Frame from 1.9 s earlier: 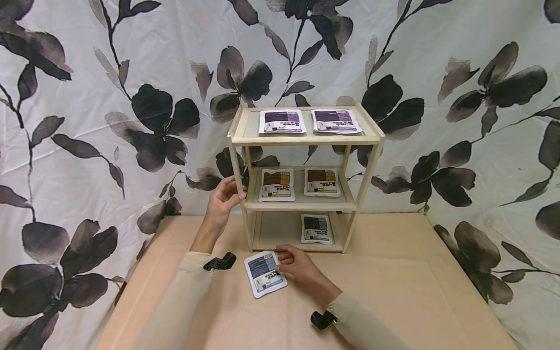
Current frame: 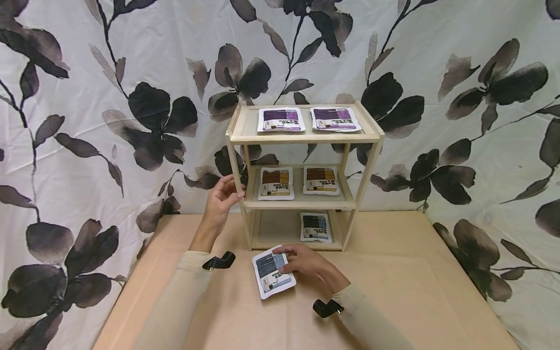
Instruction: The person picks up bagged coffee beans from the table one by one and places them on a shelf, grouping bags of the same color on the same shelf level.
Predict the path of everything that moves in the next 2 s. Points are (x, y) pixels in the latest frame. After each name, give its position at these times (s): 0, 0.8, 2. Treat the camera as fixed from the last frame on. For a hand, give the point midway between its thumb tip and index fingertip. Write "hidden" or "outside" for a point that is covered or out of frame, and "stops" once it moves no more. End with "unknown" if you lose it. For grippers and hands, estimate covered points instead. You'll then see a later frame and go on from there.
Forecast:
blue and white coffee bean bag: (274, 271) (278, 242) (282, 227)
right hand: (282, 263) (291, 236) (297, 221)

